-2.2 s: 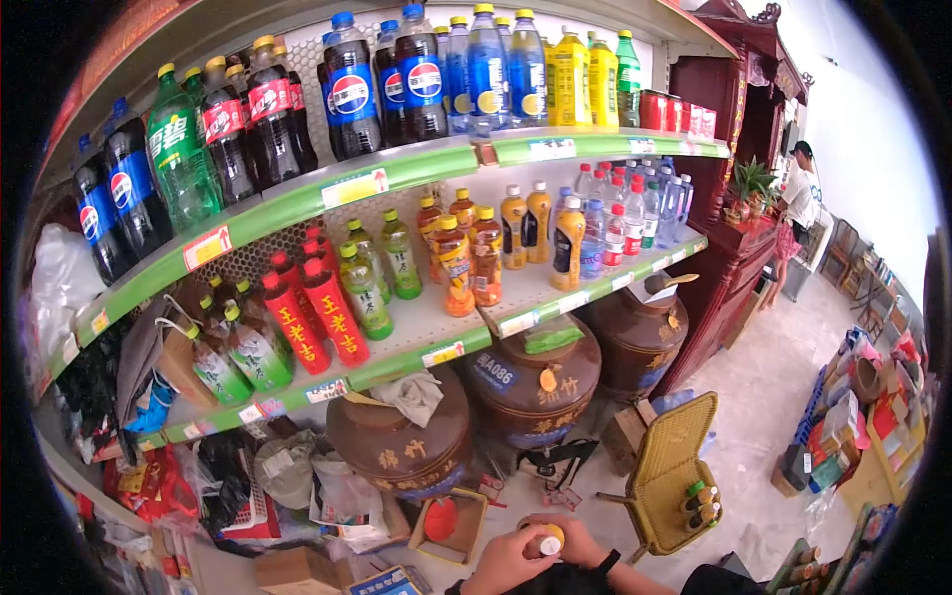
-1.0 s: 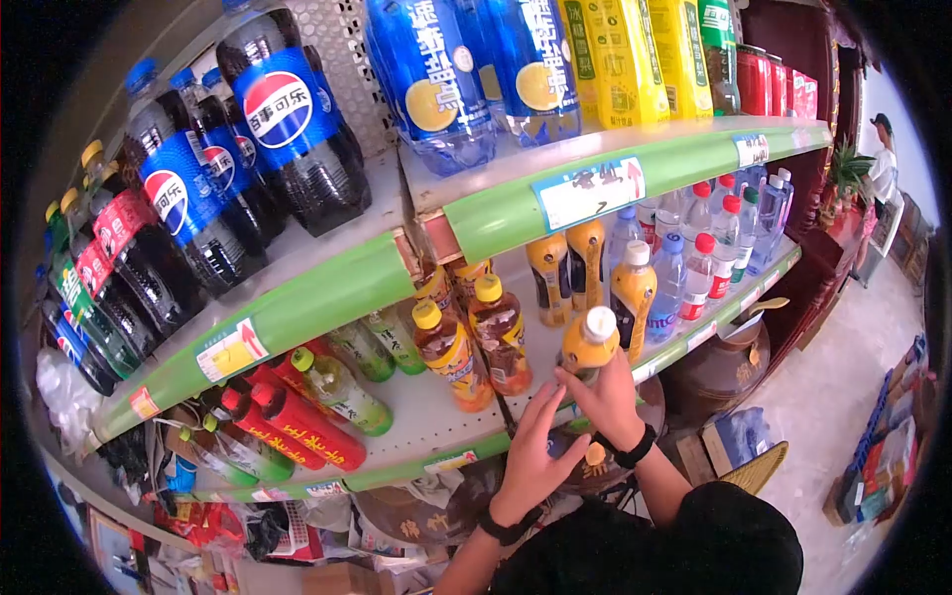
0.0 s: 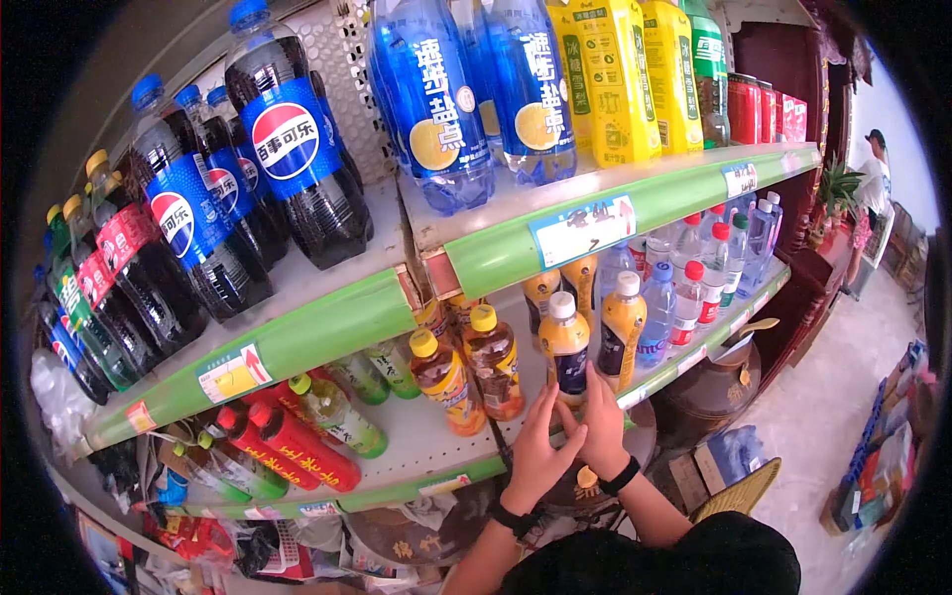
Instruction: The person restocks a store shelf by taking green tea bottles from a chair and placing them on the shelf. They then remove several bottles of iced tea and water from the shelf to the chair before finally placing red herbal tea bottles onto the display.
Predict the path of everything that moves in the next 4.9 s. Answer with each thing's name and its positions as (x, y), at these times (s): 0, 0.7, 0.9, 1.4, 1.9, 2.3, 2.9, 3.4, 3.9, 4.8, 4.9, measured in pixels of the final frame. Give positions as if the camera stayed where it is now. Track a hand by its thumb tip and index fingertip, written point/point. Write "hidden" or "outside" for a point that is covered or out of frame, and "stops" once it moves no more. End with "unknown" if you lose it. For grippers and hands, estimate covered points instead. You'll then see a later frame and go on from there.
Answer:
orange drink bottle with white cap and dark label: (565, 347) (551, 316) stops
orange drink bottle with white cap and dark label: (620, 332) (620, 332) (620, 332) (615, 322) (591, 303) stops
left hand: (586, 428)/(552, 385) (591, 389)/(546, 352) (595, 391)/(547, 351) (597, 385)/(547, 348) (597, 389)/(554, 349) (602, 390)/(569, 352) (598, 437)/(583, 401) outside outside unknown
right hand: (562, 403)/(594, 363) (563, 372)/(568, 350) (570, 392)/(576, 366) (616, 380)/(625, 374) (598, 358)/(603, 354) (595, 354)/(599, 350) (609, 390)/(606, 372) (601, 572)/(600, 558) outside unknown

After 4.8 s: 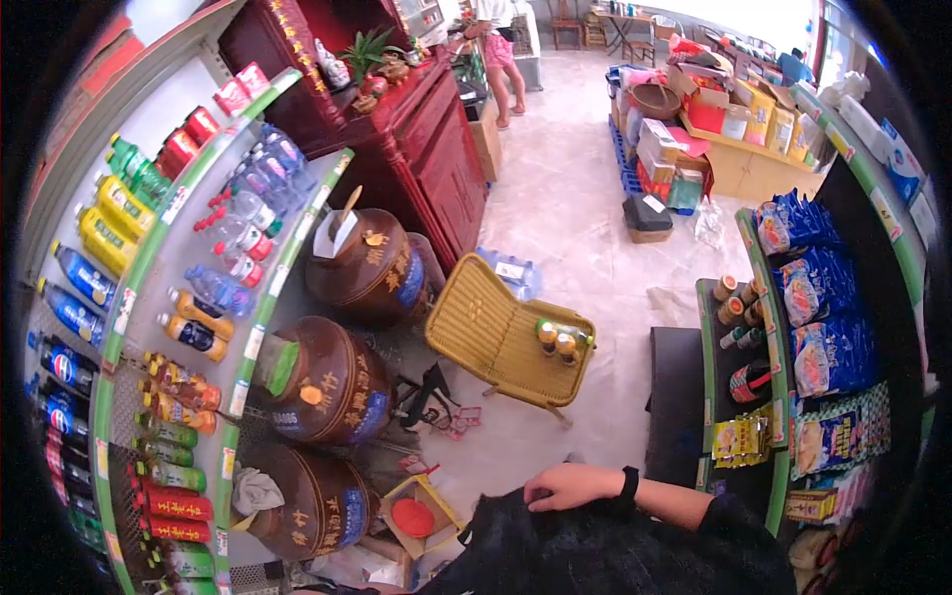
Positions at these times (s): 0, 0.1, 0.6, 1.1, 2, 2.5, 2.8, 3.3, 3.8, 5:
orange drink bottle with white cap and dark label: (567, 347) (567, 347) (567, 347) (565, 349) (563, 357) (550, 406) (512, 441) (431, 504) (315, 494) (218, 312)

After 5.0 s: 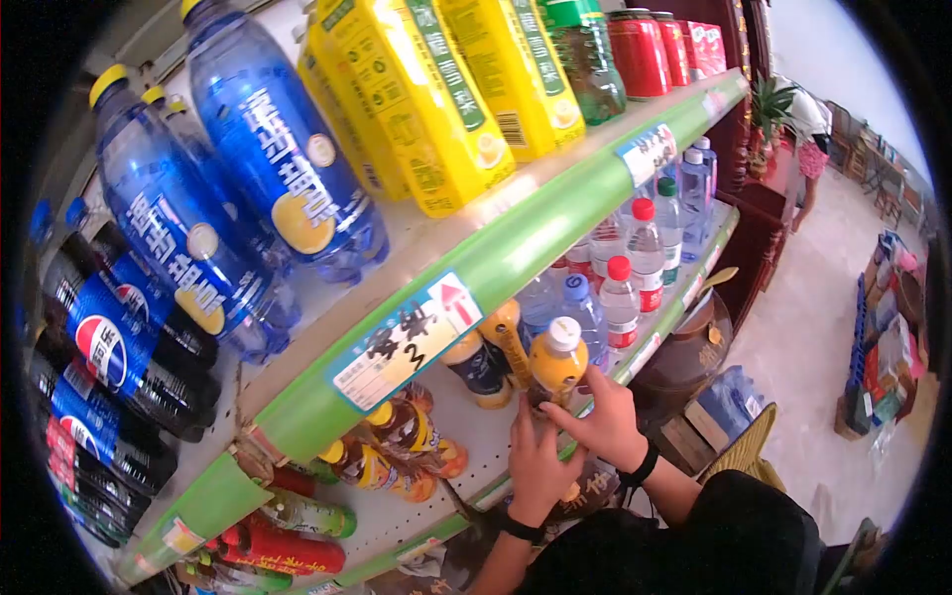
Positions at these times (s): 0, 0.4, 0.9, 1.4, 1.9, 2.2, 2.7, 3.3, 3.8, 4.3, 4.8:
orange drink bottle with white cap and dark label: (764, 514) (764, 514) (764, 514) (764, 514) (764, 514) (764, 514) (764, 514) (764, 514) (763, 519) (761, 538) outside
left hand: (582, 442)/(555, 403) (576, 455)/(568, 422) outside outside outside outside outside/(764, 590) (772, 529)/(771, 510) (768, 531)/(766, 517) (781, 539)/(771, 534) outside
right hand: (552, 408)/(574, 366) (583, 452)/(584, 425) outside outside outside unknown

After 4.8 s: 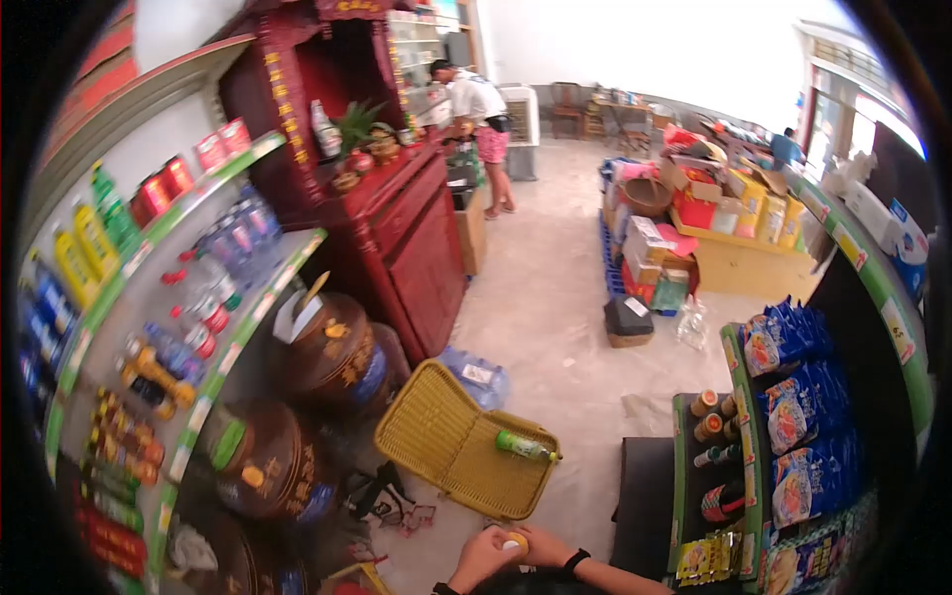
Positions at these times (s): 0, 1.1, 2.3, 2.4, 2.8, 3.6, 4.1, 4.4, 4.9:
orange drink bottle with white cap and dark label: (515, 543) outside (164, 428) (163, 429) (148, 411) (150, 391) stops
left hand: (519, 548)/(504, 542) outside (168, 429)/(149, 416) (174, 431)/(158, 419) (172, 417)/(167, 417) (171, 412)/(162, 418) (299, 569)/(296, 562) outside (347, 589)/(347, 582)
right hand: (507, 559)/(505, 533) outside (161, 436)/(153, 401) (165, 430)/(157, 401) (174, 429)/(162, 404) (239, 505)/(233, 495) (358, 561)/(365, 550) (463, 591)/(467, 586) outside

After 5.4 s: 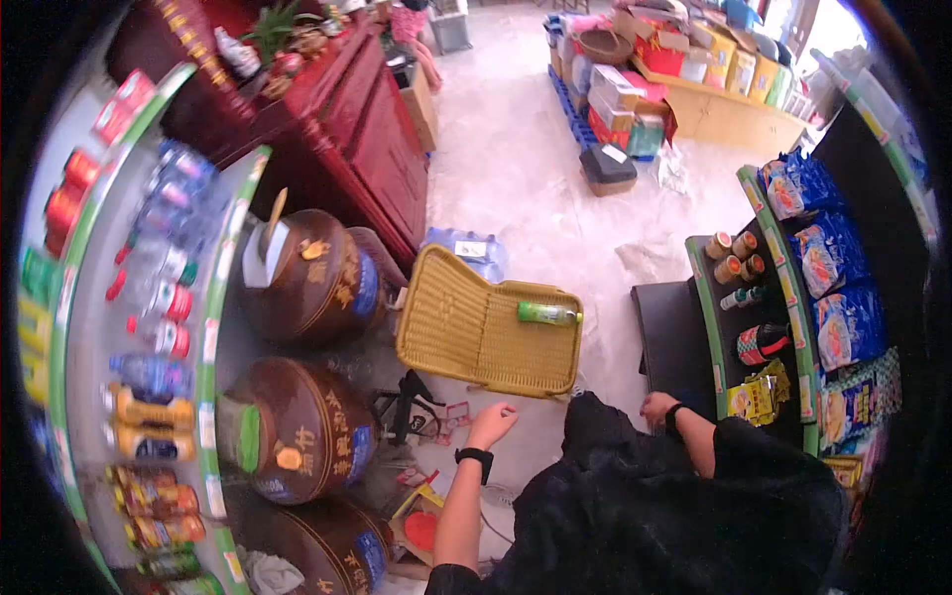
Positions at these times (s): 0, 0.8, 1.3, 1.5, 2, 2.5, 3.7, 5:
green tea bottle: (547, 314) (547, 314) (542, 315) (548, 315) (581, 327) (495, 434) (362, 594) (179, 576)
left hand: (516, 417)/(511, 410) (553, 355)/(548, 357) (561, 341)/(553, 344) (560, 327)/(552, 334) (568, 359)/(571, 351) (510, 447)/(484, 420) (368, 584)/(355, 590) (179, 563)/(177, 571)
right hand: (639, 414)/(638, 415) (581, 333)/(580, 330) (574, 342)/(571, 340) (560, 345)/(561, 343) (574, 352)/(576, 353) (515, 465)/(499, 456) (399, 565)/(373, 563) (227, 588)/(198, 573)

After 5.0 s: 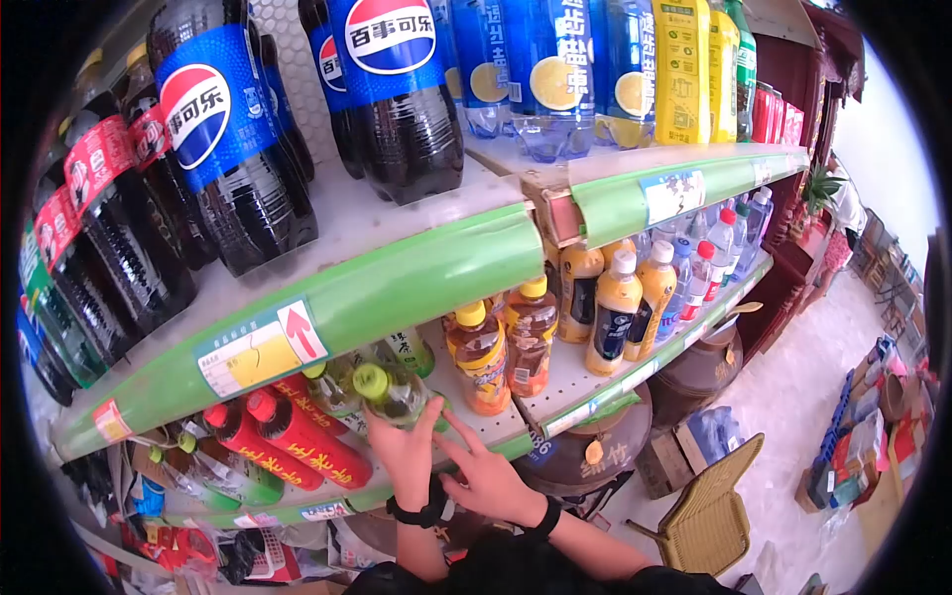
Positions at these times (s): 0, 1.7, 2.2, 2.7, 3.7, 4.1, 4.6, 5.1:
green tea bottle: (394, 396) (416, 383) stops

